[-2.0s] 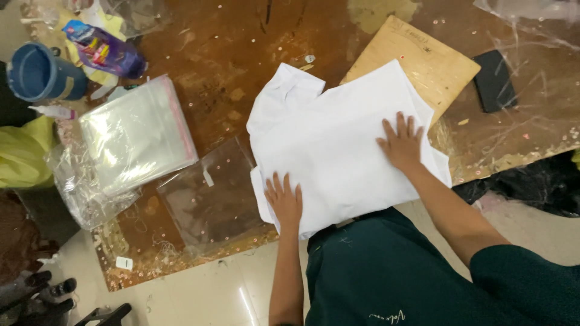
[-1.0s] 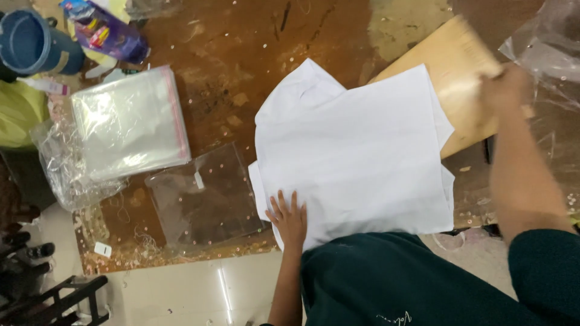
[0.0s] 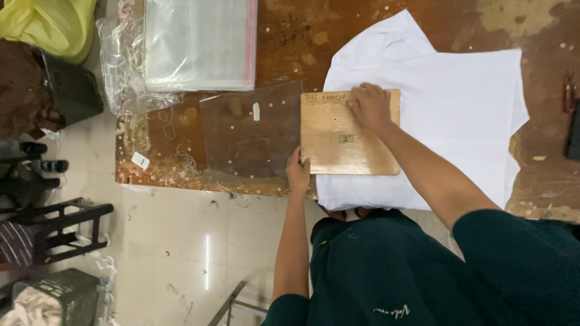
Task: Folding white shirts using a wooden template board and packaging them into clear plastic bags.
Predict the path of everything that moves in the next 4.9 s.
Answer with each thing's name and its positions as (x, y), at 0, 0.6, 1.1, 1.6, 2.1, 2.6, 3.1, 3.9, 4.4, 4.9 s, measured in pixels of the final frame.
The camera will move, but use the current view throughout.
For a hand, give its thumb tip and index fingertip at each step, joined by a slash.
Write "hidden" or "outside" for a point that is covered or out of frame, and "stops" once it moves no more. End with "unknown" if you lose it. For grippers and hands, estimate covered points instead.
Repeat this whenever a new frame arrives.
white short-sleeved shirt: (430, 127) (430, 127) (426, 133) (436, 119) (438, 115) (444, 108) (433, 101) (423, 126) (424, 135) (416, 129)
wooden template board: (350, 132) (351, 113) stops
left hand: (307, 159)/(298, 148) (304, 187)/(301, 190) (345, 210)/(341, 205) (338, 135)/(341, 130) (367, 170)/(370, 151) (384, 108)/(382, 102) (387, 109)/(387, 99) (352, 90)/(348, 84) (363, 112)/(352, 102) (361, 125)/(353, 126)
right hand: (357, 105)/(355, 93) (509, 216)/(517, 222) (481, 202)/(469, 204) (500, 168)/(503, 166) (485, 169)/(496, 158) (419, 131)/(431, 109) (438, 108)/(441, 102) (502, 96)/(507, 88) (430, 107)/(436, 94) (418, 114)/(417, 108)

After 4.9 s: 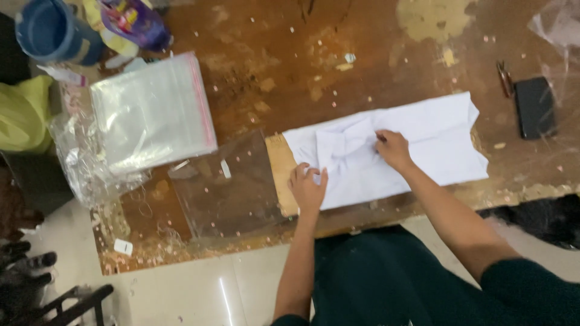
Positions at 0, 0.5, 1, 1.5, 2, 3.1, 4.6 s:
white short-sleeved shirt: (381, 152) (379, 152) (383, 149) (384, 152) (371, 156) (328, 159) (365, 141)
wooden template board: (280, 174) (280, 174) (280, 174) (280, 174) (280, 174) (280, 155) (401, 172)
left hand: (325, 171)/(318, 173) (338, 168)/(331, 150) (342, 165)/(335, 149) (475, 184)/(472, 161) (439, 172)/(432, 166) (296, 201)/(292, 210) (353, 166)/(345, 156)
right hand: (377, 141)/(375, 134) (371, 139)/(373, 130) (419, 135)/(422, 117) (459, 108)/(466, 91) (421, 95)/(411, 91) (320, 125)/(320, 117) (408, 184)/(404, 186)

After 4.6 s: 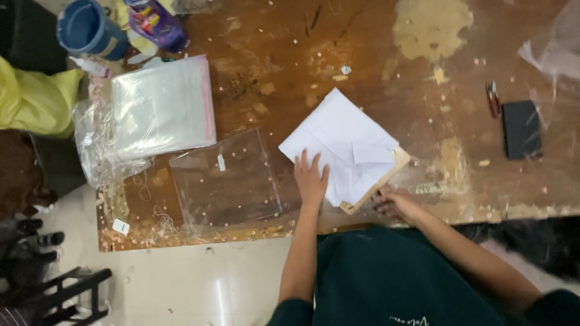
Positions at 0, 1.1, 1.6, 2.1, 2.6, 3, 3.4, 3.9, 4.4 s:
white short-sleeved shirt: (340, 145) (352, 160) (348, 165) (355, 164) (337, 170) (319, 163) (345, 189) (356, 163) (355, 153)
wooden template board: (379, 179) (427, 94) (412, 74) stops
clear plastic bag: (227, 183) (227, 183) (227, 183) (227, 183) (218, 183) (217, 178) (267, 163) (332, 154) (350, 154)
left hand: (328, 168)/(321, 158) (374, 189)/(370, 174) (349, 193)/(332, 198) (377, 193)/(372, 179) (269, 176)/(258, 164) (248, 161)/(249, 150) (301, 180)/(315, 174) (395, 190)/(405, 180) (396, 204)/(396, 180)
right hand: (383, 191)/(380, 193) (464, 125)/(463, 128) (374, 155)/(379, 148) (352, 172)/(359, 171) (336, 173)/(342, 173) (325, 174)/(325, 166) (350, 194)/(345, 190) (370, 188)/(371, 180) (353, 178)/(357, 154)

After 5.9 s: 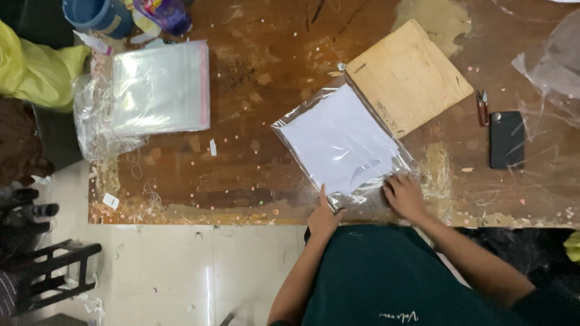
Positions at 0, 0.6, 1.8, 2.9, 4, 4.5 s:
white short-sleeved shirt: (338, 139) (321, 126) (321, 126) (319, 134) hidden outside
clear plastic bag: (343, 145) (329, 135) (320, 135) (318, 134) hidden outside
left hand: (343, 207)/(320, 183) (319, 201)/(316, 195) (287, 195)/(294, 178) (324, 190)/(323, 170) (326, 182)/(329, 177) (353, 213)/(360, 199)
right hand: (382, 187)/(384, 181) (344, 198)/(342, 186) (446, 158)/(450, 145) (353, 181)/(352, 160) (355, 109)/(363, 106) (359, 197)/(357, 190)

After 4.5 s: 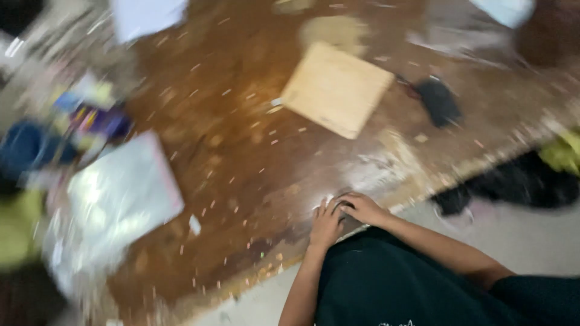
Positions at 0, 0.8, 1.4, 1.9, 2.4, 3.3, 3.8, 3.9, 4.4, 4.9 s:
left hand: (343, 224)/(343, 208) outside outside outside outside outside outside outside outside outside
right hand: (340, 207)/(337, 201) outside outside outside outside outside outside outside outside outside

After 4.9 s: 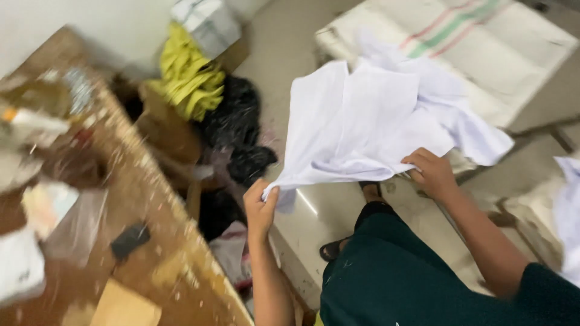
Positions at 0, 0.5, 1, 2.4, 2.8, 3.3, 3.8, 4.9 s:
white short-sleeved shirt: (353, 127) (256, 215) (171, 313) outside outside hidden hidden hidden
white short-sleeved shirt: (453, 104) (453, 104) (453, 104) (453, 104) (453, 104) (453, 104) (442, 76) outside
left hand: (279, 186)/(278, 193) (243, 299)/(248, 290) outside (225, 316)/(210, 317) (313, 223)/(305, 208) (411, 157)/(415, 144) (420, 108)/(433, 101) outside
right hand: (409, 166)/(405, 162) (261, 161)/(263, 162) outside (228, 297)/(214, 289) (330, 217)/(326, 201) (475, 165)/(477, 149) (530, 109)/(521, 107) outside

